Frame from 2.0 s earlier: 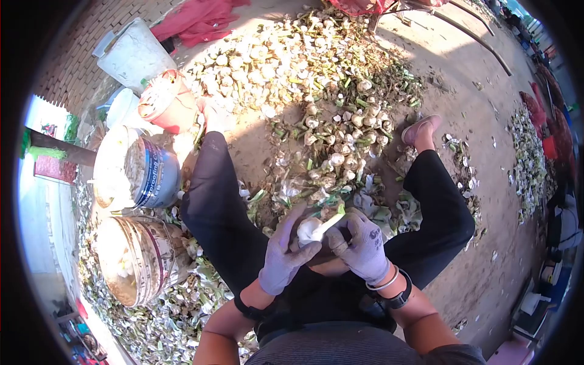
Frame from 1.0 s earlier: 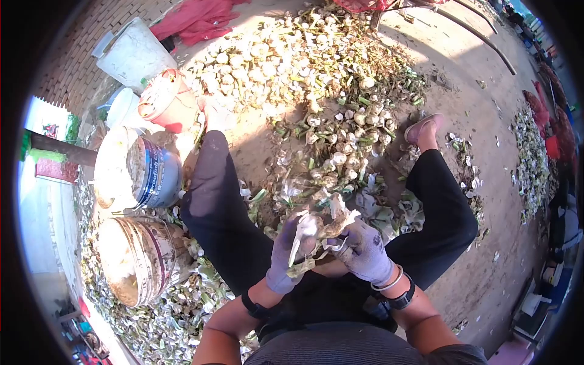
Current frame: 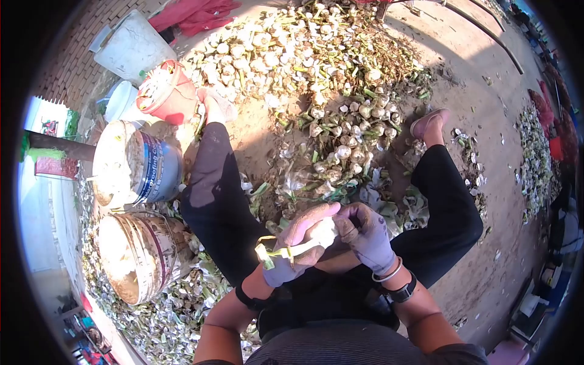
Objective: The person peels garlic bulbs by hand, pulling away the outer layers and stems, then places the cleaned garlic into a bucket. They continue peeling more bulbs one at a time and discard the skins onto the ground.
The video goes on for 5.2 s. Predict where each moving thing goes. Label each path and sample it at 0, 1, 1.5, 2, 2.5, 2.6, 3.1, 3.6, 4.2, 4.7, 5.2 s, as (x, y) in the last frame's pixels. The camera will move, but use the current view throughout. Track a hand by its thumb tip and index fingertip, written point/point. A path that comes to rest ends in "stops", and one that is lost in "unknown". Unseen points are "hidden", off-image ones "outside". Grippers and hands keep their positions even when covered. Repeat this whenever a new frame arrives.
garlic bulb with stem: (322, 233) (282, 213) (288, 211) (298, 238) (308, 233) (306, 236) (310, 249) (303, 240) (289, 214) (277, 214) (286, 228)
garlic bulb with stem: hidden (341, 167) (307, 197) (315, 226) (324, 223) (322, 225) (329, 231) (310, 227) (295, 194) (284, 200) hidden
garlic bulb with stem: (344, 152) (344, 152) (344, 152) (344, 152) (344, 152) (344, 152) (344, 152) (344, 152) (344, 152) (336, 150) (317, 208)
left hand: (325, 245)/(327, 204) (280, 207)/(293, 202) (314, 210)/(302, 188) (322, 236)/(308, 215) (330, 233)/(317, 201) (325, 233)/(316, 208) (317, 227)/(317, 213) (305, 223)/(318, 217) (283, 191)/(289, 183) (286, 200)/(286, 183) (322, 224)/(310, 192)
right hand: (336, 225)/(340, 220) (326, 184)/(327, 172) (323, 179)/(317, 186) (334, 217)/(321, 215) (337, 217)/(332, 206) (339, 218)/(332, 214) (341, 216)/(335, 213) (353, 203)/(341, 210) (306, 210)/(305, 211) (339, 159)/(337, 145) (344, 202)/(332, 199)

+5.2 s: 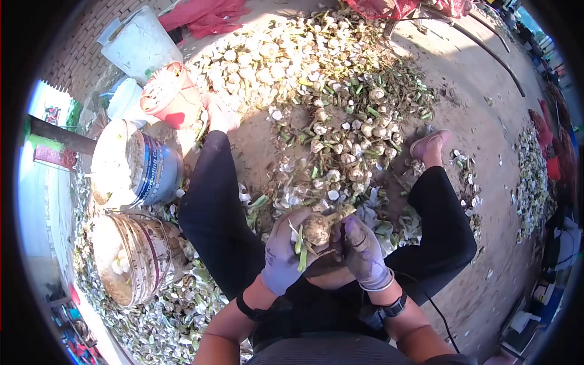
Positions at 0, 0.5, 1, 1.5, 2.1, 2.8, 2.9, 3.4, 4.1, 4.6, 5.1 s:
garlic bulb with stem: (284, 245) (294, 261) (304, 278) (290, 286) (290, 289) (291, 290) (286, 292) (290, 295) (295, 289) (297, 280) (266, 284)
garlic bulb with stem: hidden hidden hidden (303, 269) hidden hidden hidden (308, 281) (307, 270) (303, 259) (275, 266)
garlic bulb with stem: (317, 229) (318, 252) (314, 240) (312, 249) (310, 249) (311, 252) (312, 257) (321, 260) (319, 243) (308, 234) (286, 244)
left hand: (320, 244)/(311, 214) (319, 264)/(316, 238) (319, 252)/(308, 221) (307, 256)/(313, 236) (313, 269)/(305, 239) (315, 270)/(305, 238) (313, 277)/(311, 245) (309, 276)/(316, 242) (301, 243)/(320, 242) (296, 236)/(308, 233) (263, 240)/(278, 218)
right hand: (343, 225)/(332, 221) (336, 248)/(326, 244) (334, 242)/(328, 232) (331, 257)/(326, 236) (334, 246)/(340, 221) (328, 260)/(336, 248) (331, 251)/(339, 243) (335, 240)/(330, 236) (338, 247)/(337, 238) (328, 240)/(331, 228) (318, 229)/(319, 222)

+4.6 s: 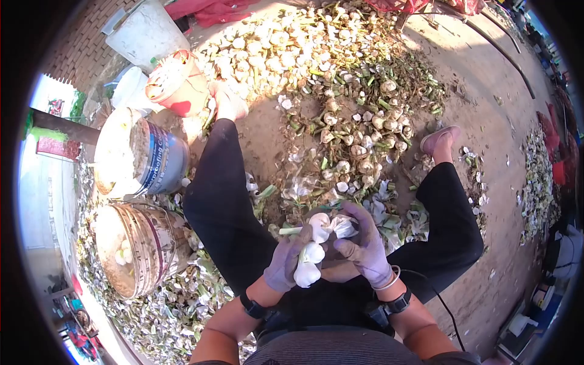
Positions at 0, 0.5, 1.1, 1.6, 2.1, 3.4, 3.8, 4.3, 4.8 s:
garlic bulb with stem: (307, 274) (276, 278) hidden hidden hidden hidden hidden hidden hidden
garlic bulb with stem: (313, 253) (285, 259) hidden hidden hidden hidden hidden hidden hidden
garlic bulb with stem: (319, 227) (297, 237) hidden hidden hidden hidden hidden hidden hidden
small garlic bulb with stem: hidden hidden (329, 175) (323, 239) (326, 243) (311, 235) (308, 251) (311, 236) (299, 237)
left hand: (307, 229)/(319, 226) (274, 233)/(290, 210) (152, 172)/(167, 148) (336, 254)/(322, 227) (329, 256)/(325, 235) (312, 239)/(315, 220) (299, 242)/(320, 236) (304, 227)/(314, 216) (290, 223)/(307, 216)
right hand: (342, 234)/(345, 222) (329, 222)/(329, 214) (329, 178)/(329, 178) (342, 230)/(332, 222) (344, 242)/(338, 234) (328, 243)/(327, 245) (352, 240)/(337, 233) (320, 250)/(327, 243) (316, 249)/(328, 238)

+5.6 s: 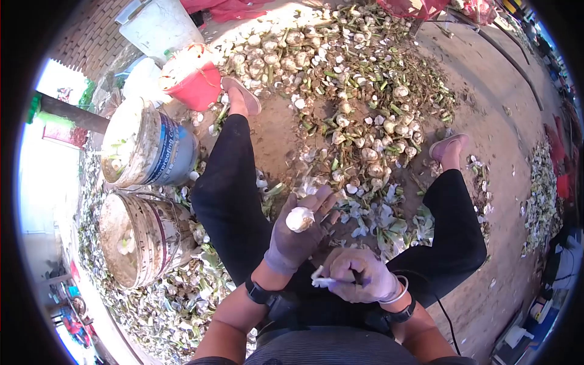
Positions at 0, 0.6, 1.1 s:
small garlic bulb with stem: (300, 219) (298, 201) (302, 199)
left hand: (292, 200)/(312, 200) (283, 183)/(307, 178) (316, 197)/(306, 179)
right hand: (331, 285)/(335, 279) (326, 239)/(319, 227) (337, 173)/(338, 173)

